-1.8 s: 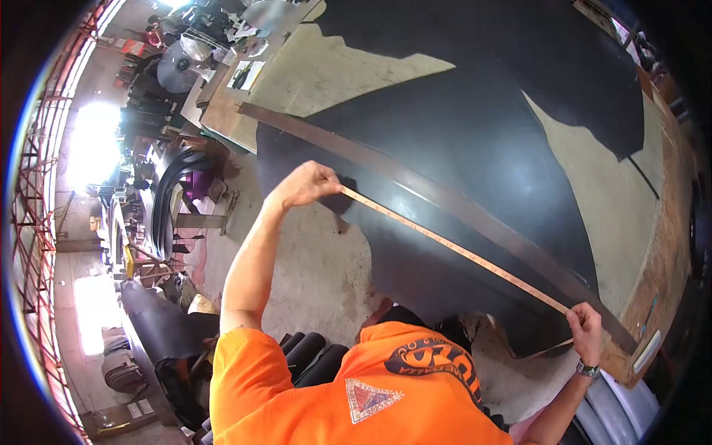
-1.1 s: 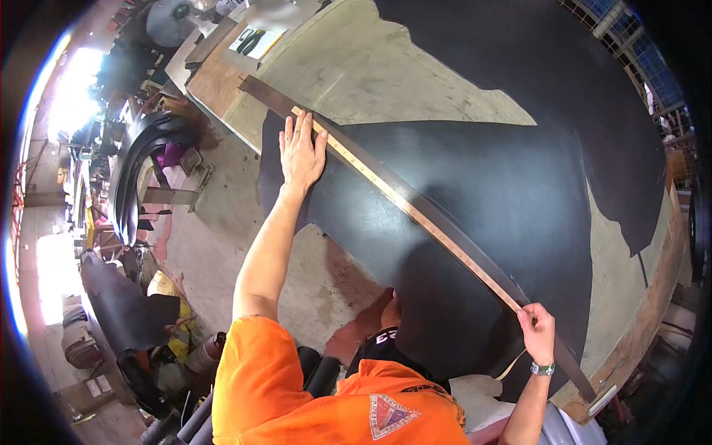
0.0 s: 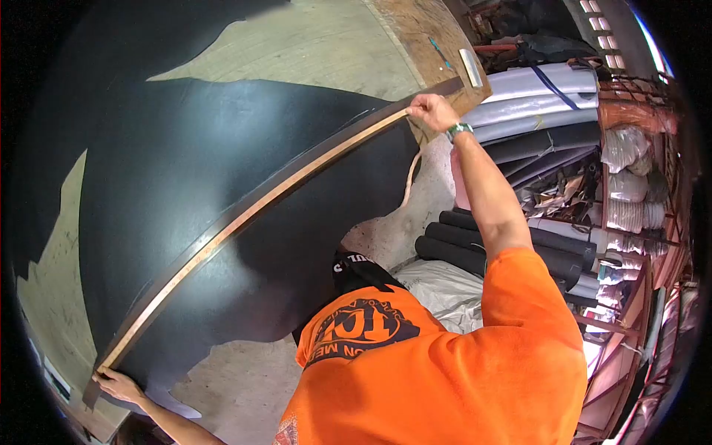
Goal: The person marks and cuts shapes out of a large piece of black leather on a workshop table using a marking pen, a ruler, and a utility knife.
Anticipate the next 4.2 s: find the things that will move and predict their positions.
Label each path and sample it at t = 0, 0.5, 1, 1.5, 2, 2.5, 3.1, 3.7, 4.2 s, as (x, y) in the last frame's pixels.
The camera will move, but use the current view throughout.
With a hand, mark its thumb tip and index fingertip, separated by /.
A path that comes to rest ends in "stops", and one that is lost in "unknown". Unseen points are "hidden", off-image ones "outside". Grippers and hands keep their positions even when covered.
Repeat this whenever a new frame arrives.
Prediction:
orange measuring tape: (247, 216) (259, 192) (127, 197) (299, 297) (480, 352) (487, 331) stops
long metal ruler: (237, 209) (237, 209) (237, 209) (237, 209) (237, 209) (237, 209) (244, 201) (273, 190) (239, 228)
large black leather hide: (228, 200) (228, 200) (228, 200) (228, 200) (228, 200) (212, 207) (227, 194) (232, 189) (218, 193)
right hand: (405, 112)/(411, 112) (400, 101)/(405, 100) (442, 73)/(440, 64) (526, 100)/(524, 82) (390, 200)/(389, 192) (417, 145)/(421, 156) (417, 143)/(415, 150) (439, 139)/(434, 143) (421, 141)/(417, 136)

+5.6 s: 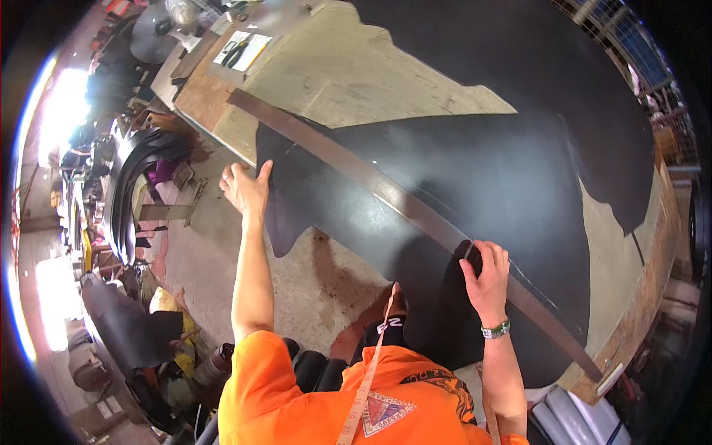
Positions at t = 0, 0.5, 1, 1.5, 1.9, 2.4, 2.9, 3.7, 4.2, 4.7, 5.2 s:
orange measuring tape: (363, 395) (315, 379) outside (491, 382) (421, 280) (385, 205) (380, 184) (489, 287) (502, 278) (556, 281) outside
long metal ruler: (417, 211) (469, 260) (423, 184) stops
left hand: (276, 166)/(259, 173) outside outside (455, 402)/(444, 394) (316, 236)/(311, 238) (312, 153)/(289, 134) (302, 132)/(284, 115) (297, 123)/(284, 108) (302, 122)/(282, 106) (290, 99)/(276, 97) (191, 203)/(199, 198)
right hand: (467, 262)/(479, 243) (532, 346)/(535, 339) unknown

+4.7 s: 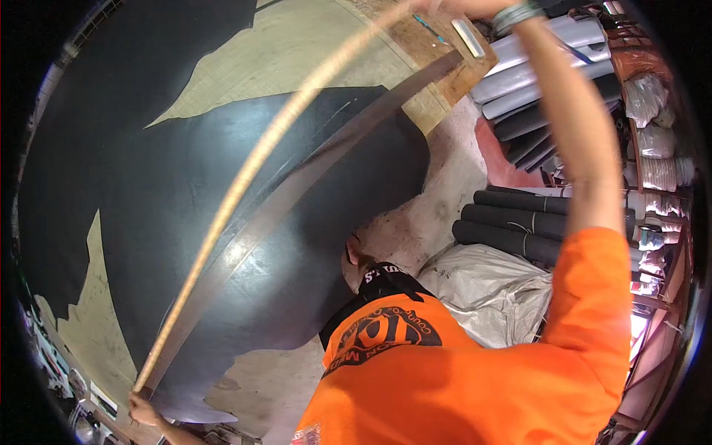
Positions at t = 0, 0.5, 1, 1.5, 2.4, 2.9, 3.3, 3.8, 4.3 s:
orange measuring tape: (250, 167) outside (419, 230) stops
teal utility knife: (429, 30) (429, 30) (429, 30) (428, 27) (412, 21) (416, 14) (172, 113) (113, 393) (115, 389)
left hand: (126, 392)/(128, 397) outside (390, 236)/(358, 231) (398, 117)/(372, 107) (398, 111)/(372, 105) (259, 232)/(239, 238) (150, 388)/(142, 398) (153, 389)/(143, 408) (153, 389)/(143, 407)
right hand: (451, 49)/(458, 44) (611, 118)/(613, 116) (482, 183)/(479, 179) (442, 37)/(444, 37) (406, 12)/(403, 24) (406, 13)/(408, 24) (136, 160)/(164, 154) (127, 416)/(125, 403) (130, 411)/(128, 400)

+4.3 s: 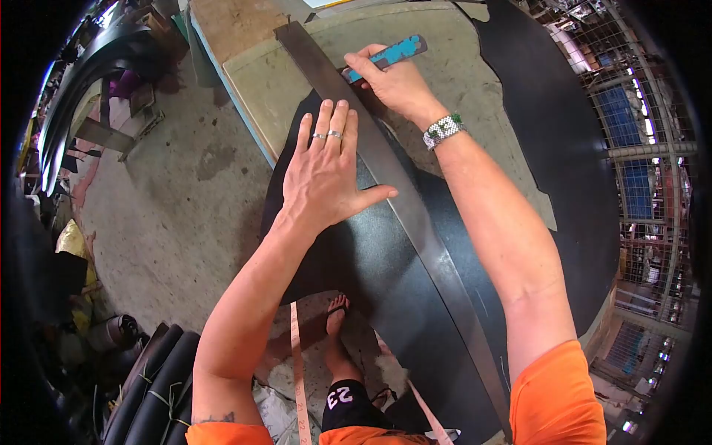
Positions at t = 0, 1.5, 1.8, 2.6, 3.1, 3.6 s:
teal utility knife: (385, 59) (380, 57) (390, 68) (392, 138) (491, 248) (455, 231)
left hand: (396, 195)/(348, 111) (391, 194)/(348, 112) (390, 191)/(347, 108) (425, 259)/(386, 176) (419, 254)/(388, 183) (473, 357)/(465, 323)
right hand: (346, 60)/(354, 69) (351, 83)/(359, 87) (360, 91)/(367, 95) (391, 134)/(397, 137) (463, 267)/(463, 263) (461, 250)/(459, 241)

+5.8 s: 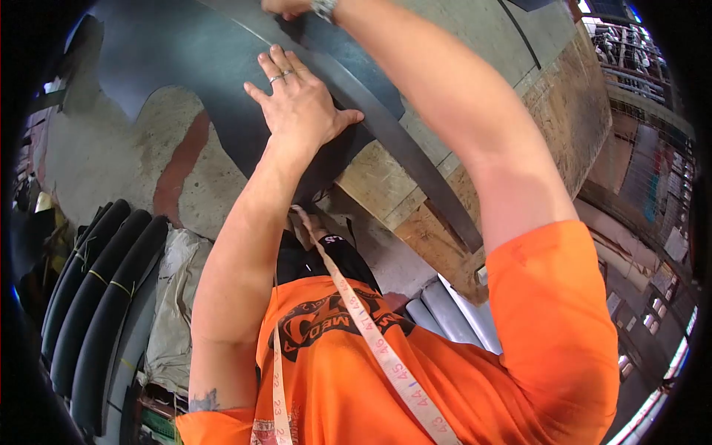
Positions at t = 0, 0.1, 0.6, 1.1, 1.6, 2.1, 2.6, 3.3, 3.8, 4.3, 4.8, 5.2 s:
teal utility knife: hidden (307, 9) (480, 106) (487, 129) hidden hidden hidden hidden hidden hidden hidden hidden
left hand: (352, 113)/(283, 51) (354, 112)/(284, 51) (360, 120)/(286, 56) (329, 126)/(286, 65) unknown
right hand: outside/(270, 2) (305, 30)/(311, 27) (459, 102)/(466, 113) (465, 110)/(467, 119) unknown

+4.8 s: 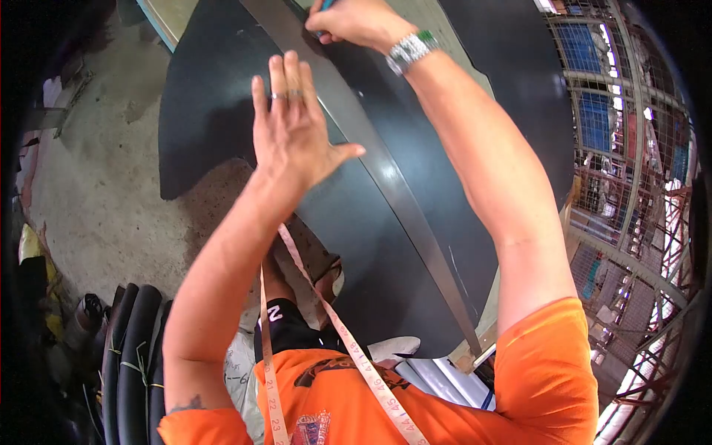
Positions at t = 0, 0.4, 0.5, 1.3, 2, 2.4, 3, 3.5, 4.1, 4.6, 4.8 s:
cut black leather piece: hidden hidden hidden hidden hidden hidden hidden (498, 294) (492, 234) (516, 334) (485, 389)
teal utility knife: (327, 6) (392, 84) (419, 130) (445, 208) (436, 222) (477, 298) (481, 325) (496, 302) stops
left hand: (359, 142)/(300, 62) (352, 149)/(299, 63) (351, 149)/(298, 63) (409, 242)/(386, 186) (456, 318)/(447, 303) (453, 312)/(448, 300) (464, 333)/(463, 328) (461, 345)/(459, 328) (463, 351)/(460, 326) (505, 203)/(495, 187) (495, 391)/(490, 358)
right hand: (317, 22)/(321, 25) (376, 106)/(381, 111) (399, 150)/(400, 150) (448, 244)/(449, 242) (449, 262)/(451, 256) (476, 322)/(477, 320) (484, 343)/(484, 340) (496, 315)/(507, 303) (522, 302)/(527, 307) (530, 401)/(531, 396) (512, 399)/(511, 397)

